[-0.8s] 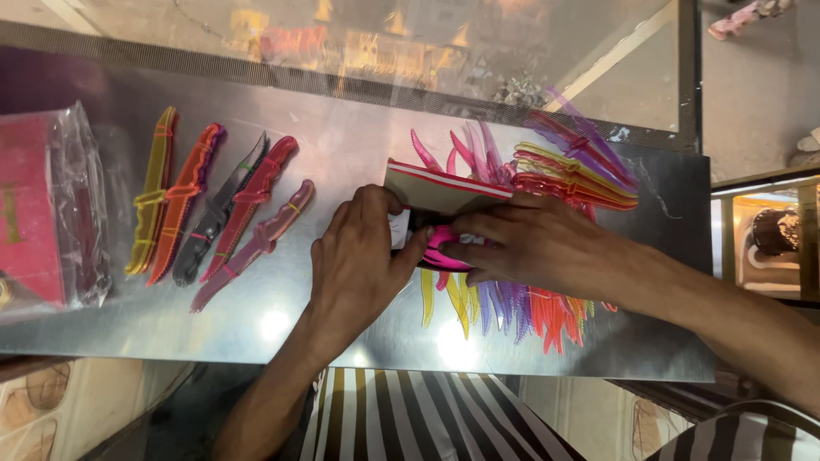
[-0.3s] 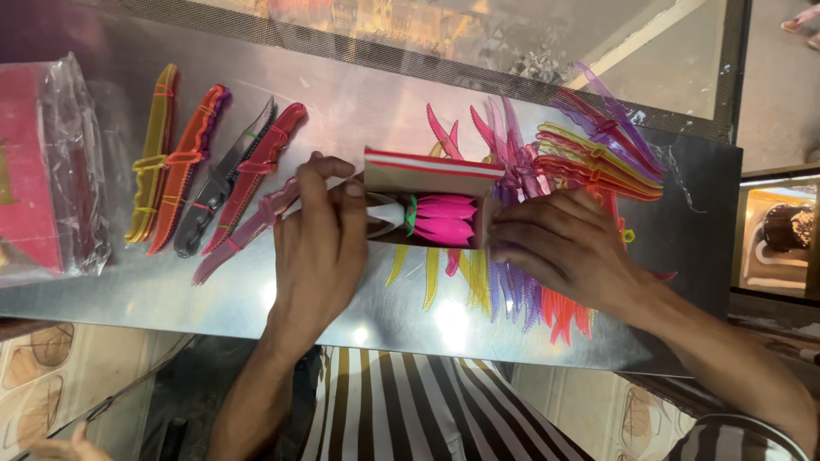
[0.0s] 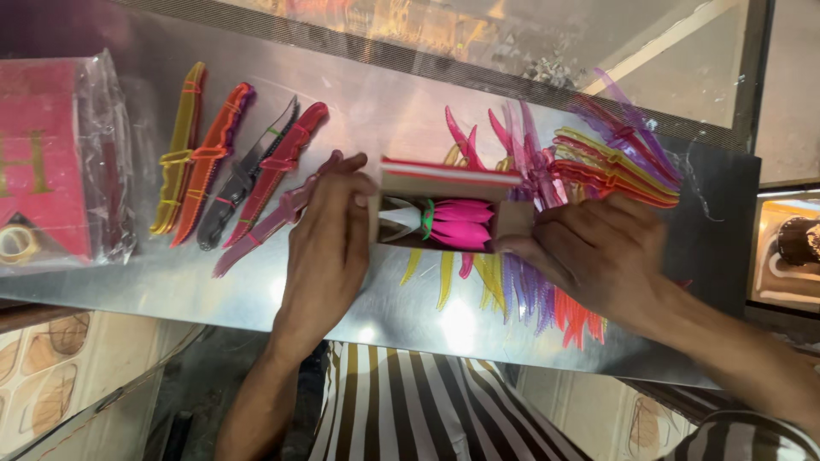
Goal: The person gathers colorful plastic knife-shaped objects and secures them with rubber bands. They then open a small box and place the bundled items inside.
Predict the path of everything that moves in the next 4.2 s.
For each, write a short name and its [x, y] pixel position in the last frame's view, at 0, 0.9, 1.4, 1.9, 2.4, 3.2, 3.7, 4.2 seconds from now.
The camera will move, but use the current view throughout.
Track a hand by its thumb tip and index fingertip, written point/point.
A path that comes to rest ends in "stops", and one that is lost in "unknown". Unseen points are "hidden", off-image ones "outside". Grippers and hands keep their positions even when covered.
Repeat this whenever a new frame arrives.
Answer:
red cardboard candle box: [448, 209] [451, 171] [479, 178] [448, 186] [434, 172] [433, 152] [443, 148] [414, 141]
pink flower candle: [459, 223] [445, 182] [474, 194] [451, 197] [446, 174] [611, 195] [475, 290] [410, 271]
white plastic candle stem: [401, 216] [405, 209] [441, 215] [412, 217] [409, 203] [421, 190] [426, 193] hidden
left hand: [354, 199]/[370, 184] [387, 225]/[379, 183] [402, 239]/[400, 188] [376, 229]/[385, 191] [359, 228]/[374, 192] [428, 270]/[417, 243] [512, 330]/[463, 239] [403, 295]/[397, 225]
right hand: [507, 248]/[534, 238] [451, 206]/[433, 184] [471, 224]/[458, 177] [470, 225]/[458, 192] [473, 203]/[448, 154] [671, 177]/[626, 152] [562, 268]/[543, 228] [410, 181]/[410, 170]

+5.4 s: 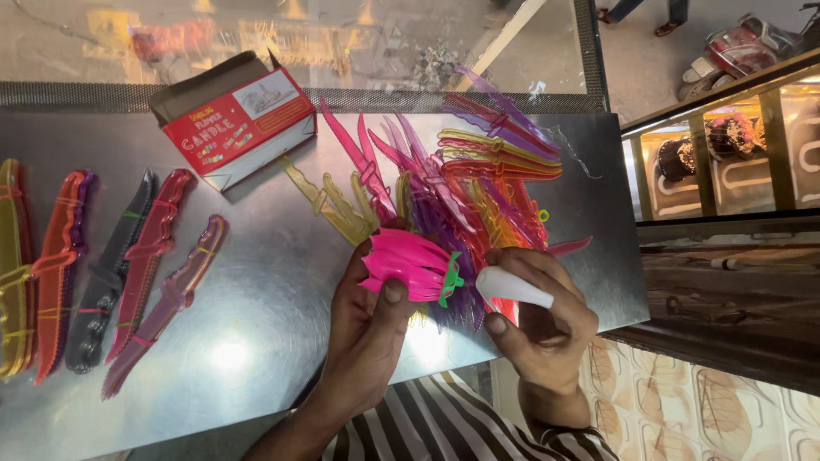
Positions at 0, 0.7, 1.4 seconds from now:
white plastic candle stem: [512, 288] [488, 298] [475, 283]
left hand: [396, 281]/[405, 232] [427, 305]/[405, 230] [414, 288]/[413, 238]
right hand: [494, 318]/[509, 260] [477, 292]/[486, 283] [488, 280]/[484, 268]

